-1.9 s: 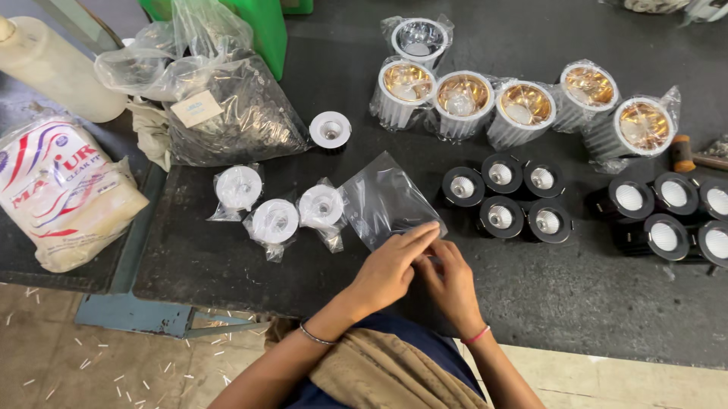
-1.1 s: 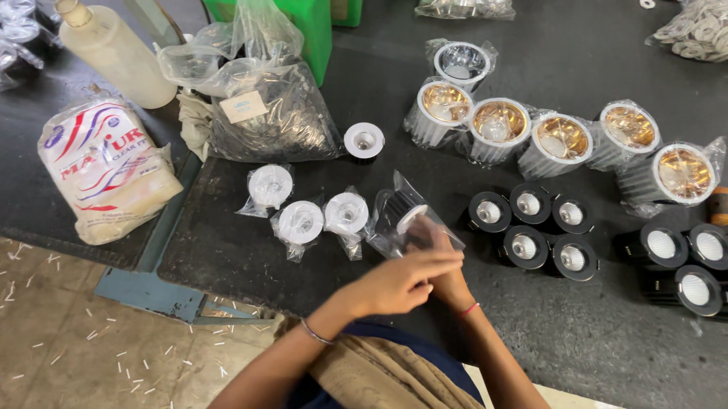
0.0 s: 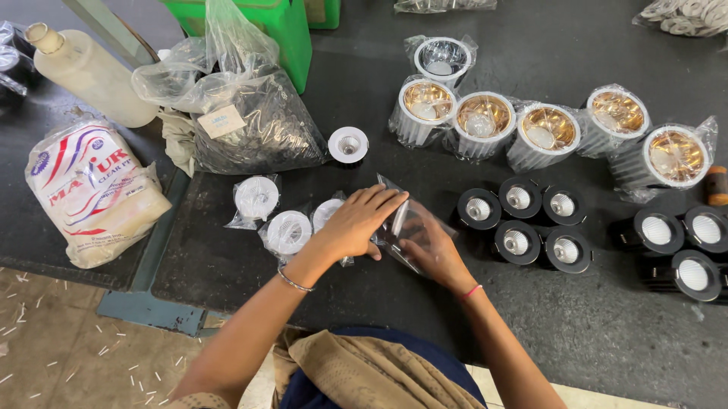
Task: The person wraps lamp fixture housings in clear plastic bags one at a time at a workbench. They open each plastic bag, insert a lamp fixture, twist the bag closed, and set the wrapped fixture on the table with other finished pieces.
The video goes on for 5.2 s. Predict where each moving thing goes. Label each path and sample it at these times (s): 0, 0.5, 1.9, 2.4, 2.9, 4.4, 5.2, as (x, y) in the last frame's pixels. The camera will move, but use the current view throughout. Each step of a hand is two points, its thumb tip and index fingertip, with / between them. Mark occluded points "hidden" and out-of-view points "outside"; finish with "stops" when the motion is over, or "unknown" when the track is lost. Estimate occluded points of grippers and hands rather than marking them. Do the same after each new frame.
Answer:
small white-rimmed black lamp fixture: (392, 220) (396, 222) (395, 266) (390, 265) (388, 262) (389, 257) (390, 257)
clear plastic bag: (412, 228) (419, 229) (398, 272) (390, 268) stops
left hand: (374, 258)/(403, 193) (397, 239)/(399, 198) (386, 254)/(397, 242) (392, 248)/(391, 233) (388, 251)/(380, 247) (375, 290)/(387, 264) (373, 265)/(374, 262)
right hand: (402, 245)/(409, 206) (465, 250)/(458, 237) (405, 243)/(405, 233) (414, 260)/(397, 243) (382, 308)/(401, 241) (400, 277)/(395, 267) (399, 282)/(400, 272)

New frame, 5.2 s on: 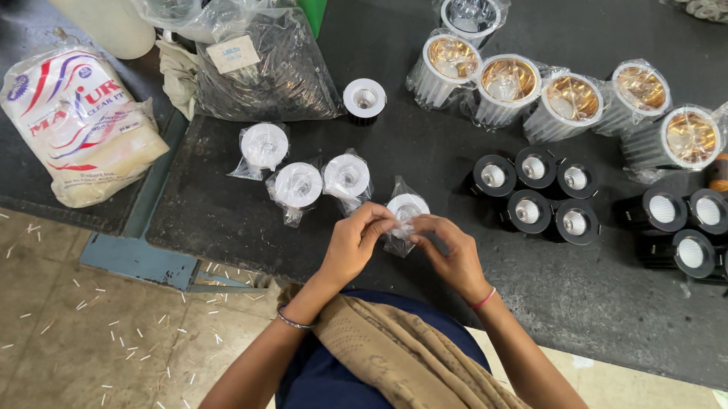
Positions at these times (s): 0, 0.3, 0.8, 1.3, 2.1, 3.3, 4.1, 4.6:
small white-rimmed black lamp fixture: (407, 214) (407, 215) (407, 220) (419, 222) stops
clear plastic bag: (404, 222) (405, 225) (407, 223) (417, 208) (425, 221) (421, 224) (422, 227) (423, 232)
left hand: (390, 221)/(391, 218) (383, 225)/(390, 213) (400, 257)/(394, 228) (408, 227)/(394, 188) (409, 185)/(419, 195) (405, 204)/(402, 194) (414, 226)/(403, 203) (409, 222)/(410, 198)
right hand: (414, 240)/(416, 230) (434, 230)/(415, 216) (421, 210)/(414, 200) (444, 219)/(452, 218) (429, 215)/(433, 212) (422, 212)/(416, 201) (426, 207)/(425, 199) (435, 214)/(423, 207)

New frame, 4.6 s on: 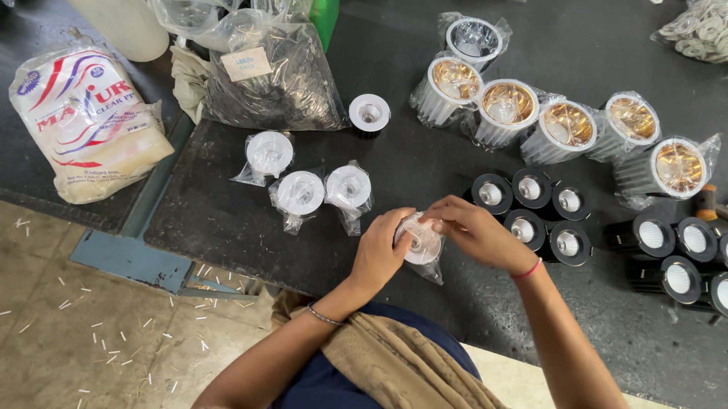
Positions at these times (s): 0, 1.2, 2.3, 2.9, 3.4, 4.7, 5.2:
small white-rimmed black lamp fixture: (420, 240) (416, 246) (414, 253) stops
left hand: (408, 234)/(410, 211) (414, 268)/(404, 215) (416, 275)/(425, 228) (412, 273)/(433, 226) (416, 276)/(432, 231) (420, 277)/(432, 233) (419, 276)/(430, 227)
right hand: (434, 228)/(423, 221) (431, 232)/(424, 230) (434, 238)/(426, 240) (429, 242)/(422, 235) (431, 236)/(428, 233) (448, 249)/(427, 238) (434, 250)/(425, 242)

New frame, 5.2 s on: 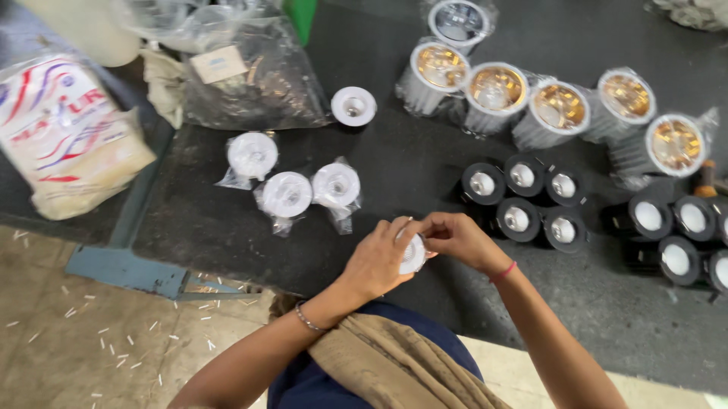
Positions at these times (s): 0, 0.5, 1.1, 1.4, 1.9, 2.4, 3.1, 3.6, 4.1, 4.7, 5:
small white-rimmed black lamp fixture: (407, 252) (401, 246) (325, 147) (300, 139) (308, 144) stops
clear plastic bag: (408, 250) (399, 250) (321, 149) (299, 141) (309, 146) stops
clear plastic bag: hidden hidden hidden hidden hidden hidden hidden hidden hidden (77, 144) (101, 110)
left hand: (411, 272)/(419, 223) (379, 267)/(362, 194) (215, 242)/(176, 199) (133, 234)/(98, 199) (39, 198)/(35, 175) (46, 172)/(45, 147) (73, 157)/(58, 138) (55, 157)/(44, 141) (64, 154)/(50, 139) (59, 163)/(47, 136) (52, 151)/(47, 143)
right hand: (427, 245)/(417, 237) (397, 287)/(405, 217) (314, 176)/(303, 119) (292, 159)/(283, 113) (153, 178)/(141, 171) (66, 151)/(46, 137) (66, 142)/(52, 130) (78, 141)/(59, 136) (73, 139)/(74, 131) (102, 114)/(107, 123) (157, 87)/(155, 98)

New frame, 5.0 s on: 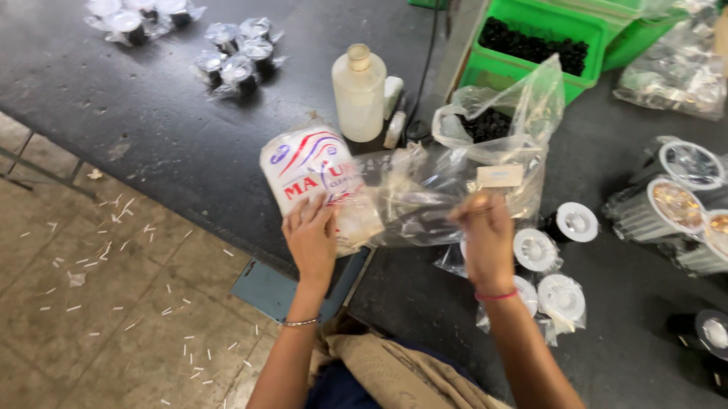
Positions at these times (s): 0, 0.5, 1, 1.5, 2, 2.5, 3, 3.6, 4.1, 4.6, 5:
small white-rimmed black lamp fixture: (573, 223) (573, 223) (578, 225) (597, 233) (636, 330) (623, 330) (614, 336) (604, 343) (604, 325) (615, 334) (615, 342)
clear plastic bag: (412, 201) (533, 258) (628, 331) (641, 329) (661, 300) (644, 311) (630, 335) (637, 337) (634, 340) (671, 359) (668, 361)
left hand: (333, 214)/(332, 207) (554, 272)/(545, 221) (583, 344)/(601, 344) (611, 373)/(652, 341) (652, 355)/(689, 326) (667, 387)/(713, 345) outside outside outside (629, 377)/(691, 338) (639, 395)/(664, 356)
right hand: (476, 196)/(465, 203) (590, 270)/(589, 269) (642, 254)/(650, 227) (642, 276)/(659, 226) outside/(702, 344) (685, 372)/(673, 342) (665, 361)/(667, 339) (668, 393)/(654, 369) (658, 396)/(648, 348) (649, 384)/(651, 345) (653, 386)/(662, 344)

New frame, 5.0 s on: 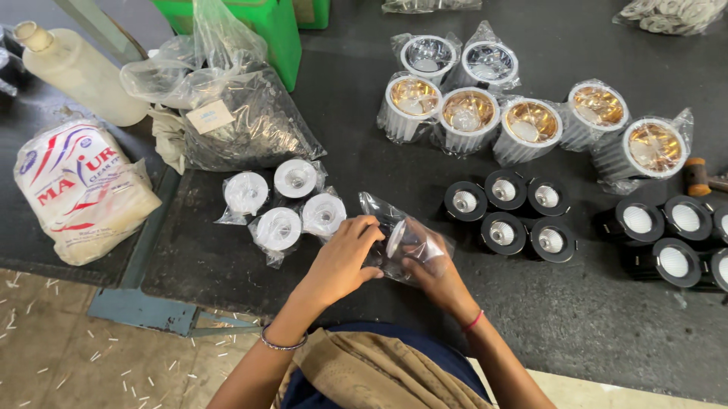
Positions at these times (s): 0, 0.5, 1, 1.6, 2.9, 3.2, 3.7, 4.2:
clear plastic bag: (404, 237) (406, 239) (411, 241) (393, 253) (398, 239) (398, 234) (409, 243) (399, 234)
left hand: (378, 275)/(382, 234) (381, 268)/(386, 205) (377, 258)/(391, 211) (401, 282)/(390, 224) (391, 280)/(377, 267) (373, 272)/(366, 270) (377, 266)/(352, 228) (397, 243)/(387, 221)
right hand: (406, 264)/(409, 225) (405, 263)/(396, 227) (433, 269)/(422, 257) (447, 240)/(431, 227) (398, 255)/(385, 236) (400, 247)/(388, 215) (440, 230)/(420, 218) (414, 247)/(404, 206)

